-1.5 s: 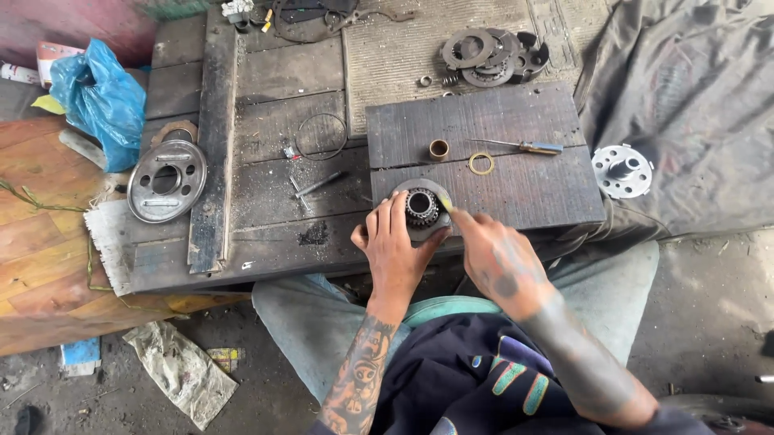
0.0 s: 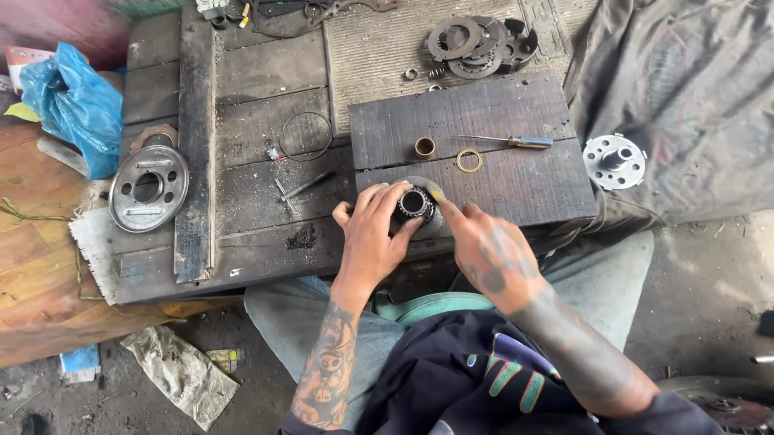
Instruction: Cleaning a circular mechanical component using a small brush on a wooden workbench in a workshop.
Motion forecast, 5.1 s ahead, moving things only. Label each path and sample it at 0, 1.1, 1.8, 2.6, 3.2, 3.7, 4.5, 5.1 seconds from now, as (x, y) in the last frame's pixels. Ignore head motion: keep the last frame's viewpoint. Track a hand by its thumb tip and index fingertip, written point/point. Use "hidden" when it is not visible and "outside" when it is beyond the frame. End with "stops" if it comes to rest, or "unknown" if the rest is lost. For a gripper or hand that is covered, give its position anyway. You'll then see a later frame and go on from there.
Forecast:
small yellow-handled brush: (439, 197) (422, 184) (429, 185) (433, 206) (419, 183) (435, 212) (433, 190) (433, 202)
left hand: (423, 217)/(411, 187) (420, 212)/(395, 188) (426, 210)/(397, 193) (423, 206)/(387, 194) (422, 211)/(396, 187) (420, 210)/(395, 198) (433, 207)/(397, 193) (424, 213)/(396, 190)
right hand: (471, 235)/(444, 205) (450, 207)/(436, 195) (453, 221)/(436, 199) (462, 243)/(441, 215) (450, 220)/(427, 190) (457, 249)/(442, 221) (453, 219)/(437, 198) (452, 229)/(441, 211)

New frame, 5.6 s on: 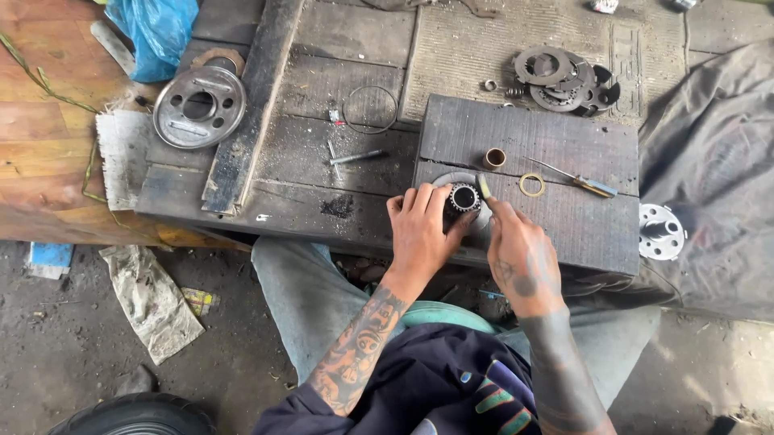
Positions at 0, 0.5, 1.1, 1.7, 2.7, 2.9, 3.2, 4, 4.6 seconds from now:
small yellow-handled brush: (486, 192) (487, 224) (486, 209) (487, 193) (485, 193) (487, 212) (481, 236) (518, 203) (529, 194)
left hand: (476, 214)/(449, 190) (473, 211)/(444, 200) (477, 213)/(444, 201) (477, 212)/(447, 202) (474, 211)/(452, 181) (474, 211)/(455, 182) (473, 212)/(454, 181) (472, 211)/(465, 185) (471, 209)/(463, 185)
right hand: (499, 221)/(491, 201) (497, 257)/(490, 233) (496, 243)/(488, 220) (496, 224)/(491, 205) (494, 244)/(489, 209) (496, 263)/(491, 225) (495, 268)/(484, 245) (491, 214)/(494, 210) (500, 205)/(505, 200)

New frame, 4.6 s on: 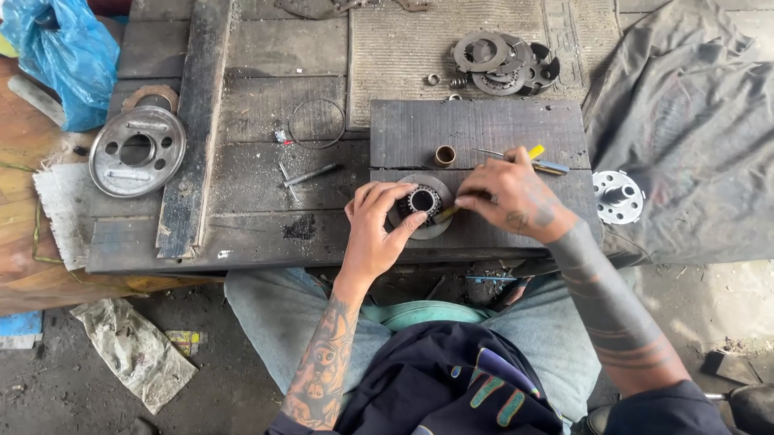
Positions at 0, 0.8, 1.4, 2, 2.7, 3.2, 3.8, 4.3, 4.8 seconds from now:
small yellow-handled brush: (484, 187) (484, 199) (480, 205) (481, 206) (482, 210) (491, 197) (493, 197) (487, 197) (488, 193)
right hand: (457, 203)/(462, 197) (454, 213)/(458, 210) (450, 218)/(455, 216) (449, 219)/(454, 219) (446, 224)/(455, 224) (458, 213)/(463, 209) (462, 209)/(467, 210) (455, 210)/(459, 212) (457, 206)/(463, 205)

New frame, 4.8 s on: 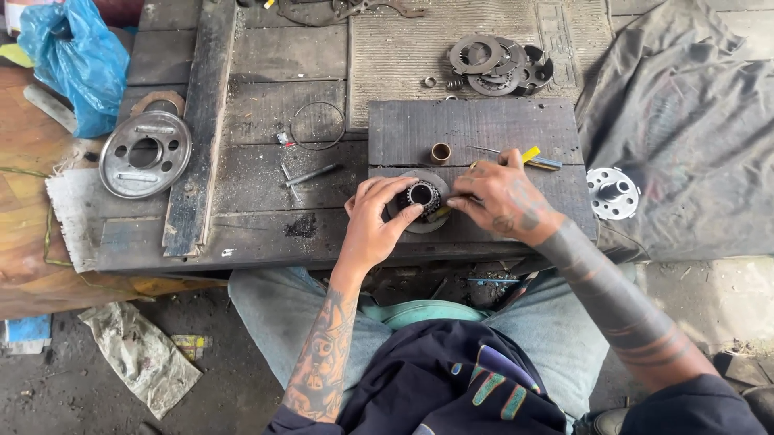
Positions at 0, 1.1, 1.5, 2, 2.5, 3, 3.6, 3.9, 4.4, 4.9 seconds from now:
round metal clutch hub with gear: (421, 198) (422, 201) (428, 201) (425, 199) (428, 200) (429, 201) (431, 202) (427, 199) (416, 226) (423, 264)
small yellow-handled brush: (481, 186) (549, 174) (493, 206) (489, 199) (487, 206) (487, 203) (546, 241) (555, 270) (489, 267) (562, 216)
left hand: (424, 207)/(416, 183) (423, 208)/(416, 184) (425, 202)/(420, 179) (435, 203)/(421, 183) (440, 206)/(421, 187) (438, 209)/(426, 183) (442, 217)/(434, 185) (428, 205)/(421, 179) (395, 230)/(408, 204) (406, 248)/(425, 240)
right hand: (452, 199)/(458, 199) (513, 184)/(521, 179) (460, 215)/(468, 209) (458, 213)/(467, 208) (455, 218)/(466, 215) (464, 217)/(472, 207) (520, 240)/(523, 239) (530, 269)/(532, 267) (467, 270)/(468, 261) (509, 225)/(522, 229)

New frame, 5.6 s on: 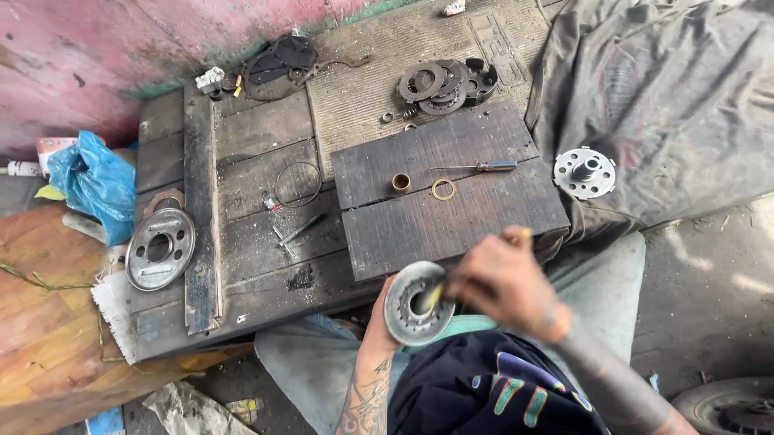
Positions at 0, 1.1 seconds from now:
round metal clutch hub with gear: (418, 303) (385, 232)
small yellow-handled brush: (466, 275) (467, 183)
left hand: (395, 266)/(415, 271) (363, 248)/(348, 235)
right hand: (446, 286)/(455, 286) (440, 194)/(450, 181)

